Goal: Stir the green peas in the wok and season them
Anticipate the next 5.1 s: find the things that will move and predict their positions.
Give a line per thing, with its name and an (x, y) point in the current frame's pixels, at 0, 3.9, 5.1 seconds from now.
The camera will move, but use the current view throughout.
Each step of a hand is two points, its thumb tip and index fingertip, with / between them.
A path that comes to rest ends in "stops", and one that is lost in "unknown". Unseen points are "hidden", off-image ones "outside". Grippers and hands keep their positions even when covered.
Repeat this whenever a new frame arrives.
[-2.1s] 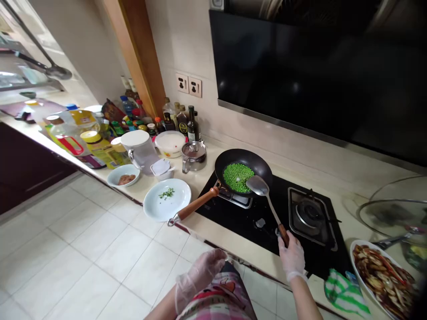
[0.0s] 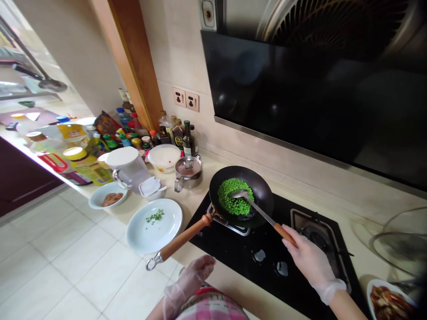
metal spatula with wooden handle: (262, 213) (269, 217) (276, 232)
left hand: (214, 268)/(215, 265) (214, 271)/(214, 269) (221, 272)/(223, 269)
right hand: (284, 238)/(281, 226) (298, 243)/(294, 233) (305, 266)/(300, 250)

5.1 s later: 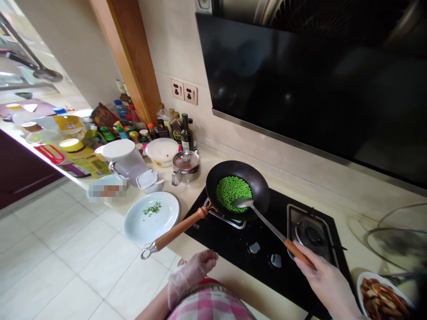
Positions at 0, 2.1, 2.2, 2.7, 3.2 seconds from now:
metal spatula with wooden handle: (270, 226) (263, 222) stops
small seasoning box with white flip lid: (149, 182) (140, 180) (143, 178) (140, 172) (162, 183)
left hand: (215, 263)/(217, 260) (152, 192)/(140, 174) (153, 189)/(142, 175) (151, 181)/(141, 169) (173, 201)/(168, 177)
right hand: (297, 258)/(293, 244) (217, 249)/(220, 236) (211, 250)/(214, 238) (209, 236)/(211, 226) (167, 193)/(179, 182)

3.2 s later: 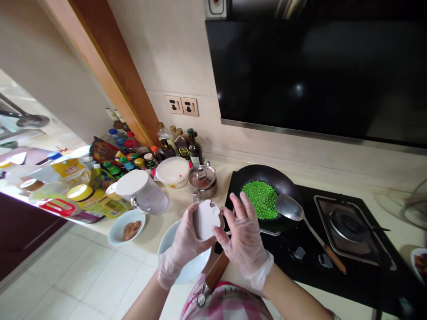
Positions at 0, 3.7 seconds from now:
right hand: (213, 228)/(219, 211) (291, 188)/(288, 186)

